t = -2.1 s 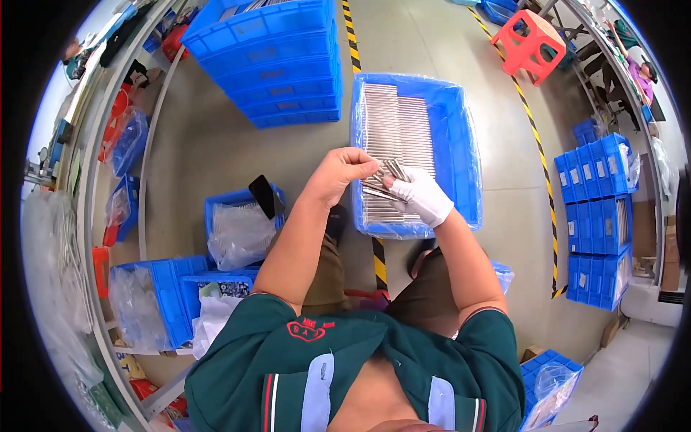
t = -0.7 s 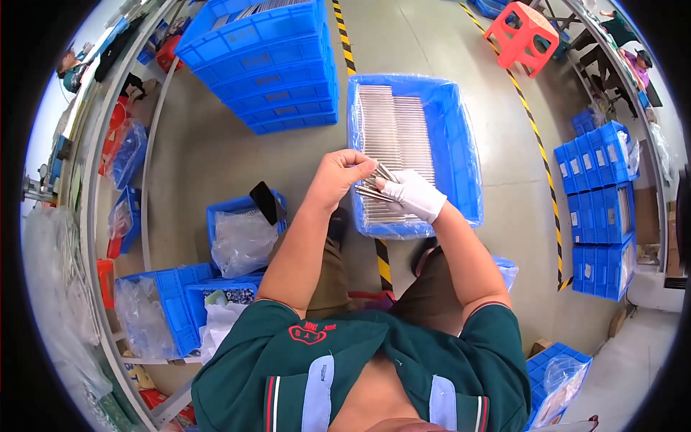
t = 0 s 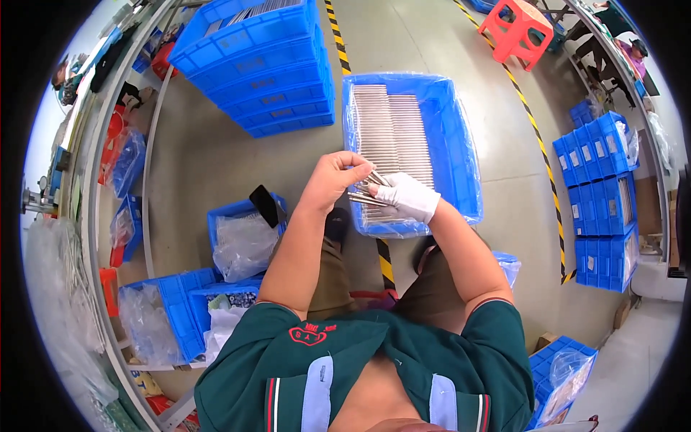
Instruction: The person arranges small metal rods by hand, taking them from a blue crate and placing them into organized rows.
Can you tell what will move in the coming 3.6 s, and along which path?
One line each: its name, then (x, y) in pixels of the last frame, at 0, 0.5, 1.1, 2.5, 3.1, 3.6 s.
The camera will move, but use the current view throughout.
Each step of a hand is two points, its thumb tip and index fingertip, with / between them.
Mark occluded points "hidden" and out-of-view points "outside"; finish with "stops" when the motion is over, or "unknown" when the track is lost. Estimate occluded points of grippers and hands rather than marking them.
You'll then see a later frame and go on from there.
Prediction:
bunch of small metal rods: (371, 188) (379, 178) (390, 160) (417, 153) (413, 153) (401, 157)
left hand: (368, 167)/(370, 167) (360, 144)/(363, 145) (375, 144)/(390, 143) (372, 142)/(378, 152) (383, 150)/(384, 155) (373, 145)/(377, 149)
right hand: (368, 186)/(375, 203) (382, 175)/(380, 191) (395, 127)/(393, 131) (411, 153)/(407, 163) (411, 154)/(415, 149) (402, 158)/(407, 152)

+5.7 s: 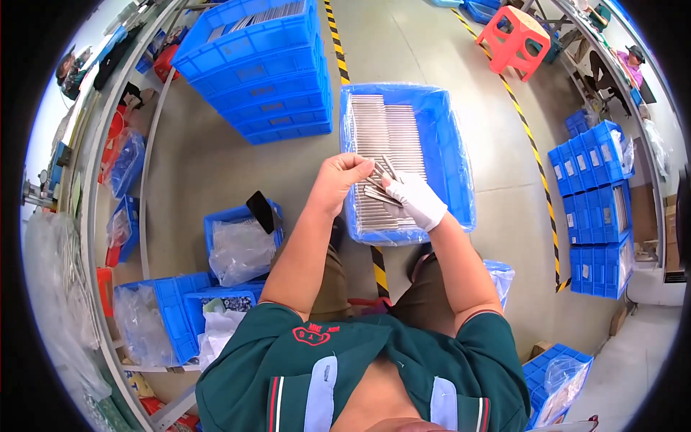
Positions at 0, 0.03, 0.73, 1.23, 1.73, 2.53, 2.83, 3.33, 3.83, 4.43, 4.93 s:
bunch of small metal rods: (382, 183) (382, 183) (378, 188) (375, 194) (391, 175) (394, 113) (394, 115) (392, 115) (392, 115) hidden hidden
left hand: (369, 163)/(373, 165) (370, 164)/(373, 166) (369, 169)/(371, 170) (367, 167)/(369, 168) (355, 151)/(358, 155) (358, 168)/(362, 173) (361, 174)/(365, 179) (363, 177)/(367, 181) (365, 176)/(368, 181) (365, 175)/(369, 180) (372, 173)/(375, 180)
right hand: (384, 177)/(384, 189) (383, 177)/(383, 189) (377, 186)/(379, 197) (371, 193)/(374, 205) (396, 177)/(391, 186) (400, 116)/(401, 111) (402, 119)/(403, 112) (396, 116)/(398, 114) (394, 115)/(393, 114) (409, 110)/(416, 108) (424, 112)/(428, 109)

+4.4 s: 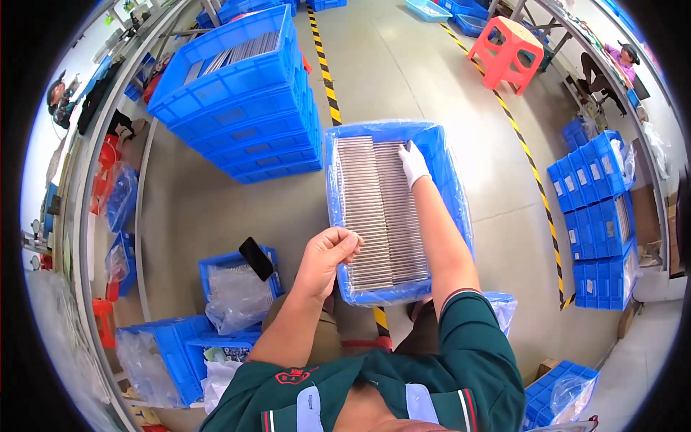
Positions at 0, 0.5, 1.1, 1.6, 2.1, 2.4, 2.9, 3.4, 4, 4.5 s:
bunch of small metal rods: hidden hidden hidden hidden hidden hidden hidden (453, 313) (460, 313) (491, 285)
left hand: (353, 237)/(357, 242) (360, 233)/(365, 239) (380, 238)/(377, 239) (379, 249)/(373, 246) (379, 251)/(371, 248) (375, 254)/(368, 252) (368, 263)/(366, 260) (371, 265)/(370, 262) (376, 265)/(373, 261) (383, 251)/(379, 249)
right hand: (399, 144)/(408, 140) (416, 145)/(420, 140) (511, 316)/(507, 315) (452, 344)/(447, 345) (455, 333)/(455, 334) (459, 312)/(462, 311) (452, 296)/(456, 295) (459, 296)/(464, 298) (458, 307)/(457, 308) (490, 284)/(484, 287)

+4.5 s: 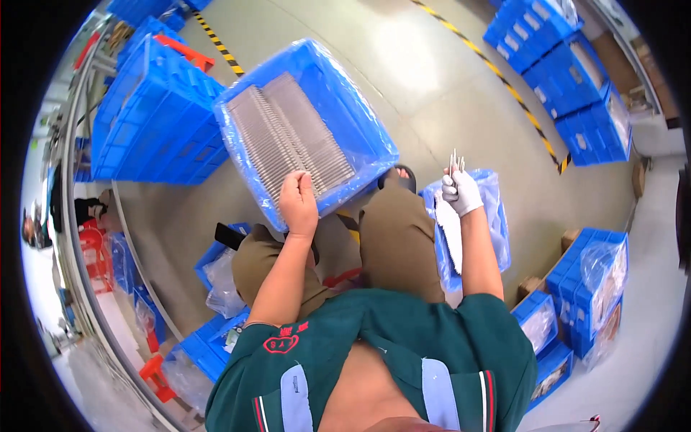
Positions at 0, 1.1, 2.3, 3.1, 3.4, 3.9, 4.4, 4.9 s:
bunch of small metal rods: (455, 168) (264, 153) (279, 143) (276, 145) (275, 155) (273, 159) (275, 164) (272, 173)
left hand: (304, 176)/(302, 176) (231, 142)/(240, 141) (255, 157)/(261, 157) (253, 154)/(258, 156) (253, 155)/(259, 157) (257, 161)/(261, 161) (258, 161)/(261, 159) (249, 157)/(256, 159)
right hand: (452, 167)/(446, 173) (264, 158)/(273, 162) (279, 151)/(281, 144) (275, 153)/(280, 151) (275, 161)/(283, 161) (271, 162)/(283, 167) (272, 167)/(287, 165) (268, 168)/(272, 176)

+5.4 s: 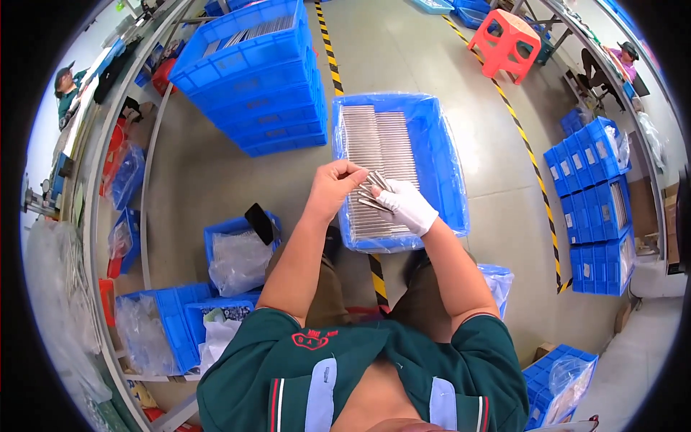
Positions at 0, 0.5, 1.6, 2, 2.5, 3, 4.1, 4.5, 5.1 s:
bunch of small metal rods: (374, 191) (374, 191) (364, 189) (364, 189) (426, 155) (478, 160) (465, 155) (481, 167) (408, 182)
left hand: (362, 173)/(365, 173) (365, 170)/(367, 171) (354, 172)/(359, 171) (358, 172)/(363, 170) (356, 170)/(357, 166) (400, 169)/(398, 166) (392, 151)/(392, 145) (410, 154)/(407, 151) (390, 152)/(394, 153)
right hand: (374, 186)/(371, 195) (374, 185)/(370, 197) (361, 189)/(368, 203) (363, 183)/(369, 198) (426, 156)/(421, 167) (487, 150)/(470, 155) (478, 152)/(460, 161) (480, 157)/(463, 165) (409, 175)/(405, 189)

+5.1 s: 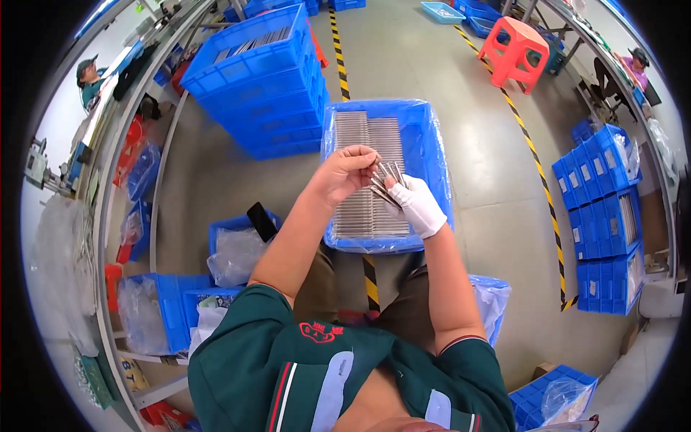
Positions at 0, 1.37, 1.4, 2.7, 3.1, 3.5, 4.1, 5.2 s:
bunch of small metal rods: (388, 184) (351, 198) (350, 198) (353, 203) (368, 175) (368, 177) (357, 188) (381, 173)
left hand: (371, 154)/(376, 155) (343, 180)/(343, 181) (344, 181)/(343, 181) (346, 184)/(348, 183) (331, 160)/(338, 165) (359, 169)/(368, 169) (351, 160)/(350, 165) (350, 162)/(354, 171)
right hand: (389, 176)/(386, 190) (349, 190)/(352, 204) (349, 190)/(352, 204) (348, 198)/(356, 204) (362, 178)/(361, 192) (357, 161)/(360, 160) (362, 178)/(362, 184) (374, 176)/(374, 173)

